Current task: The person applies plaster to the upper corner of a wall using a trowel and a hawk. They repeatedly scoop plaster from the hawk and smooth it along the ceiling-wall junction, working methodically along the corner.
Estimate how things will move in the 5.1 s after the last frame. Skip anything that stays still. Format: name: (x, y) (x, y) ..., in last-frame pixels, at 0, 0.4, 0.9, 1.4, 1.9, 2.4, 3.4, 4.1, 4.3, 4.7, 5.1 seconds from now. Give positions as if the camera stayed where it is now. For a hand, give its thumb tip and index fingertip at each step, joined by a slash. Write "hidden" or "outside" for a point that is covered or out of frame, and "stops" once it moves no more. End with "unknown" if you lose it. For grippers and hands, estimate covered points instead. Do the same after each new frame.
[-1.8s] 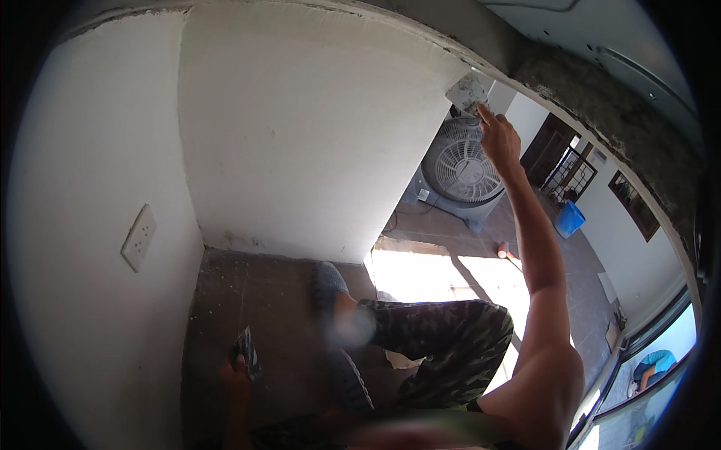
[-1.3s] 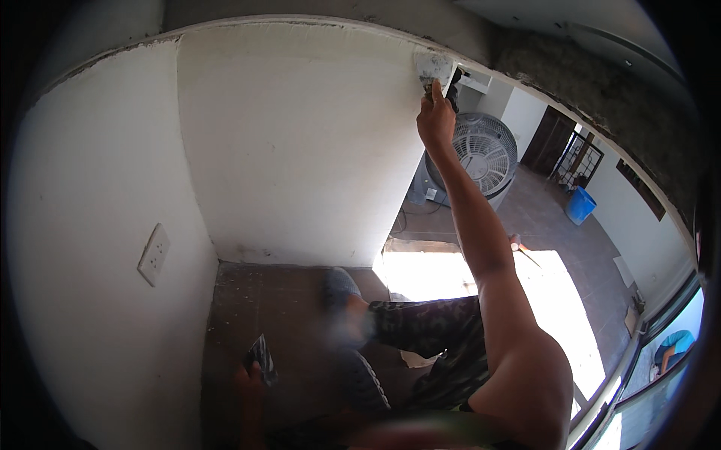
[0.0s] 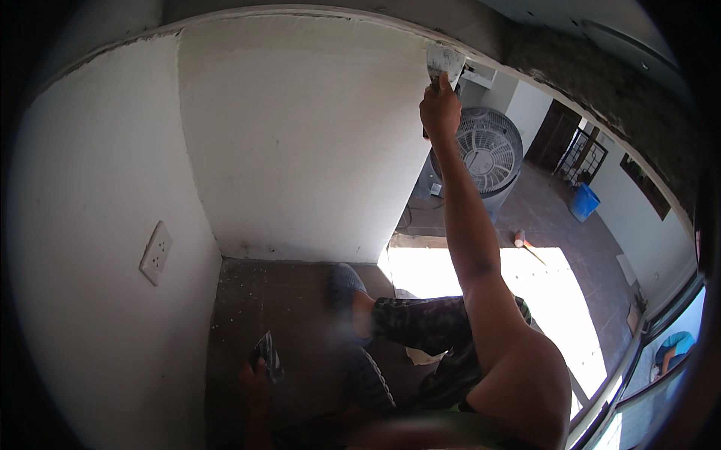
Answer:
putty knife with dark handle: (444, 70) (445, 75) (434, 67) (436, 68) (456, 83) (452, 73) (464, 84) (337, 283) (372, 167) (461, 296) (430, 328)
rectangular steel plaster blade: (267, 357) (268, 356) (268, 357) (265, 356) (264, 355) (265, 357) (270, 356) (260, 331) (237, 331) (225, 340) (220, 352)
left hand: (261, 361)/(255, 358) (261, 360)/(257, 357) (261, 360)/(255, 361) (257, 358)/(254, 358) (258, 358)/(252, 356) (256, 361)/(252, 361) (253, 361)/(252, 361) (233, 334)/(243, 317) (209, 336)/(217, 315) (213, 345)/(217, 327) (235, 363)/(211, 343)
right hand: (430, 90)/(446, 76) (436, 102)/(450, 84) (420, 89)/(436, 73) (457, 91)/(445, 70) (472, 108)/(463, 85) (470, 97)/(459, 76) (475, 109)/(468, 86) (365, 289)/(342, 273) (393, 203)/(384, 174) (459, 287)/(457, 287) (431, 337)/(443, 332)

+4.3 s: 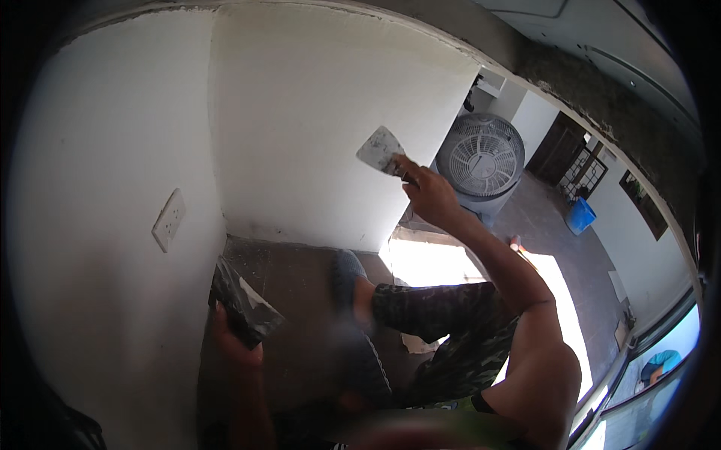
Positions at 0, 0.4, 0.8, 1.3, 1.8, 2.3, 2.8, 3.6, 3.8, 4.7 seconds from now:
putty knife with dark handle: (388, 155) (470, 265) (445, 296) (459, 317) (460, 325) stops
rectangular steel plaster blade: (243, 304) (227, 314) (220, 327) (225, 322) (263, 303) (289, 314) (256, 323) (262, 325) (264, 327) (250, 304)
rectangular steel plaster blade: hidden hidden hidden hidden (426, 323) (417, 237) (460, 63) (419, 74) (417, 46) (290, 277)
left hand: (214, 306)/(224, 286) (215, 318)/(220, 301) (234, 339)/(212, 317) (240, 336)/(214, 315) (257, 309)/(246, 302) (265, 316)/(267, 309) (253, 330)/(242, 323) (250, 338)/(244, 328) (244, 330)/(247, 328) (264, 318)/(249, 303)
right hand: (404, 191)/(398, 163) (456, 280)/(454, 280) (425, 329)/(437, 325) (450, 332)/(463, 329) (433, 322)/(443, 325) (433, 231)/(429, 223) (453, 75)/(449, 53) (420, 82)/(410, 61) (413, 62)/(404, 42) (291, 263)/(286, 271)

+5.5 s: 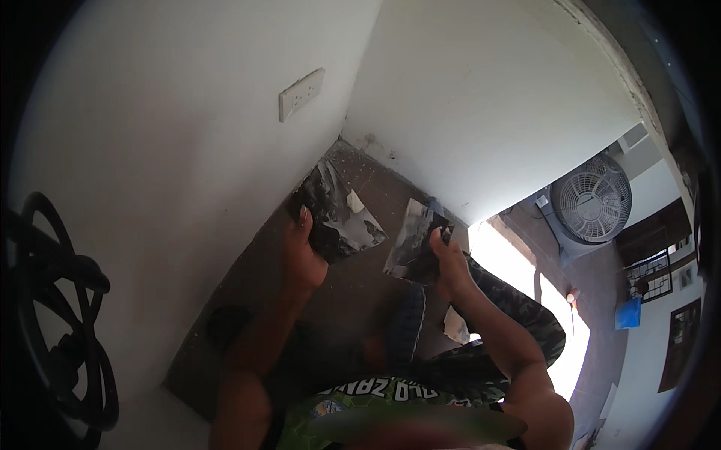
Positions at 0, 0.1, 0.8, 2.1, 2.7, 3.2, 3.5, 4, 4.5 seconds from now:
rectangular steel plaster blade: (336, 214) (329, 222) (280, 220) (294, 225) (350, 224) (426, 197) (410, 188) (396, 187) (385, 160)
rectangular steel plaster blade: (417, 242) (468, 238) (489, 298) (481, 269) (479, 266) (461, 197) (459, 201) (442, 180) (461, 168)
left hand: (309, 211)/(321, 204) (295, 215)/(311, 206) (268, 221)/(265, 204) (284, 233)/(277, 215) (339, 217)/(333, 216) (405, 179)/(413, 185) (384, 169)/(392, 169) (375, 192)/(371, 166) (377, 189)/(371, 155)
right hand: (425, 234)/(417, 227) (497, 228)/(481, 224) (495, 302)/(493, 293) (485, 278)/(485, 277) (484, 275)/(484, 271) (462, 210)/(458, 185) (459, 215)/(452, 193) (451, 206)/(442, 177) (463, 187)/(461, 174)

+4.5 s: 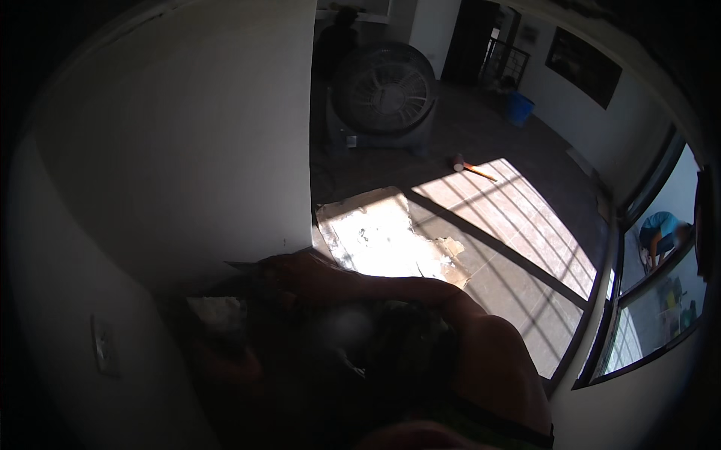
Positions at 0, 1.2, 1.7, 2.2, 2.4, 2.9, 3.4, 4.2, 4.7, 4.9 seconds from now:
rectangular steel plaster blade: (216, 318) (217, 333) (201, 328) (196, 332) (183, 335) (168, 364) (229, 379) (221, 383) stops
rectangular steel plaster blade: (255, 270) (252, 301) (270, 282) (276, 263) (232, 310) (221, 333) (61, 152) (59, 159) (122, 113) (69, 114)
left hand: (238, 340)/(206, 329) (236, 335)/(207, 321) (221, 348)/(189, 337) (212, 355)/(182, 347) (181, 359)/(169, 341) (161, 383)/(150, 368) (225, 388)/(230, 392) (214, 391)/(218, 393) (214, 397)/(219, 398) (212, 393)/(214, 392)
right hand: (270, 284)/(262, 270) (262, 313)/(240, 299) (275, 272)/(264, 277) (277, 266)/(272, 260) (251, 309)/(227, 309) (243, 329)/(223, 344) (75, 151)/(60, 163) (70, 159)/(64, 161) (140, 109)/(122, 104) (75, 122)/(67, 116)

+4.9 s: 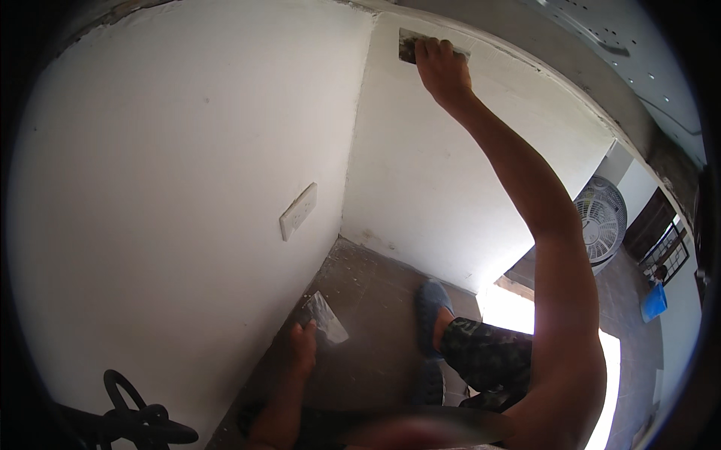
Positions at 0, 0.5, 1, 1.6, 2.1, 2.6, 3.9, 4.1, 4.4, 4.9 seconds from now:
rectangular steel plaster blade: (428, 48) (406, 87) (387, 52) (439, 81) (446, 68) (418, 41) (392, 82) (396, 69) (383, 78) (383, 68)
right hand: (428, 59)/(427, 48) (401, 99)/(397, 85) (399, 61)/(385, 53) (450, 93)/(429, 80) (453, 78)/(439, 64) (412, 49)/(411, 40) (380, 90)/(383, 75) (384, 78)/(384, 64) (388, 92)/(376, 83) (397, 77)/(373, 73)

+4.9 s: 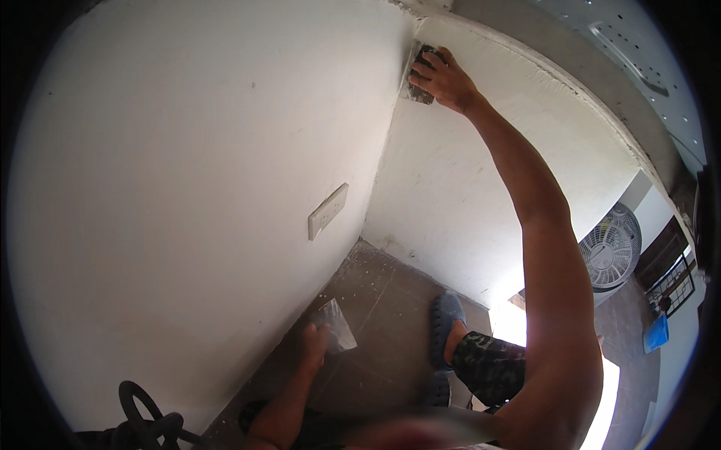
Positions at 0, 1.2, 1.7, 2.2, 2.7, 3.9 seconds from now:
rectangular steel plaster blade: (422, 73) (434, 76) (430, 83) (423, 37) (436, 62) (458, 80)
right hand: (436, 83)/(412, 76) (420, 81)/(425, 66) (417, 84)/(422, 75) (419, 43)/(424, 36) (444, 76)/(436, 61) (461, 95)/(448, 84)

